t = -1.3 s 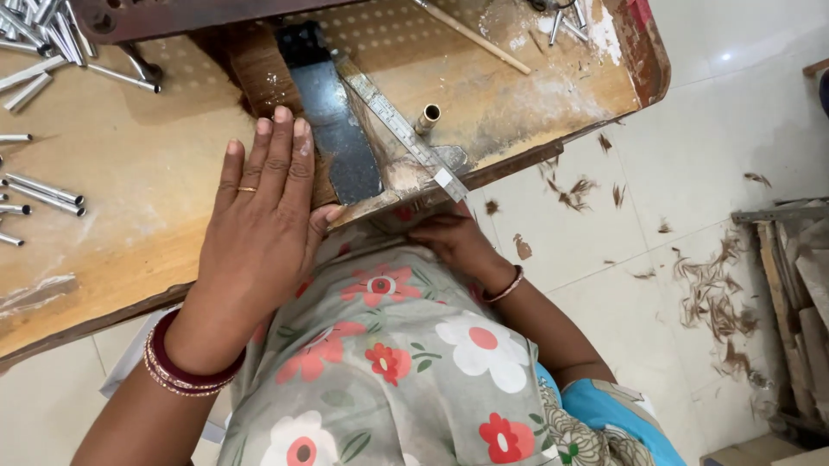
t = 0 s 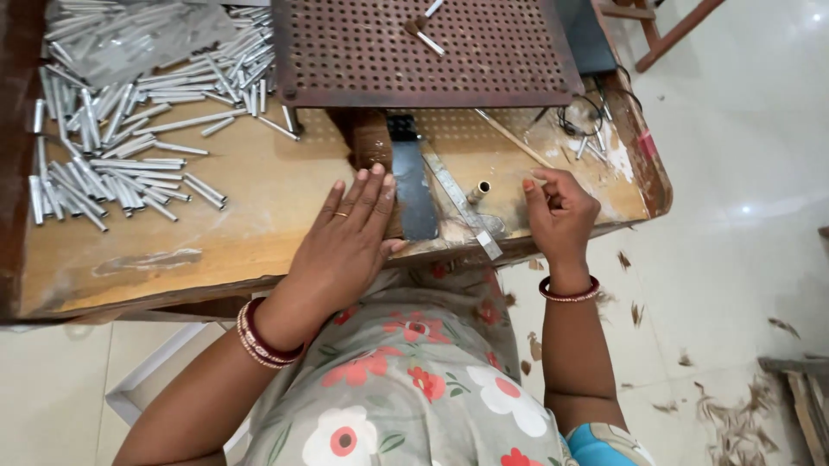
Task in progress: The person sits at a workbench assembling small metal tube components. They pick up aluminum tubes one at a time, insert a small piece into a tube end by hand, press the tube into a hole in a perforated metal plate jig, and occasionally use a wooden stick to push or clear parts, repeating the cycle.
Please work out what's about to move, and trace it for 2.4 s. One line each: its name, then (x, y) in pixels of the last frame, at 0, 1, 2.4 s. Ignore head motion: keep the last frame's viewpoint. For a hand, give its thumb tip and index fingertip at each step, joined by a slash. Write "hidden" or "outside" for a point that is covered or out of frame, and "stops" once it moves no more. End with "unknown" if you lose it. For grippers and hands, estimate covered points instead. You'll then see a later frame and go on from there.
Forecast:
right hand: (527, 180)/(537, 174) (532, 169)/(538, 168) (543, 173)/(548, 171)

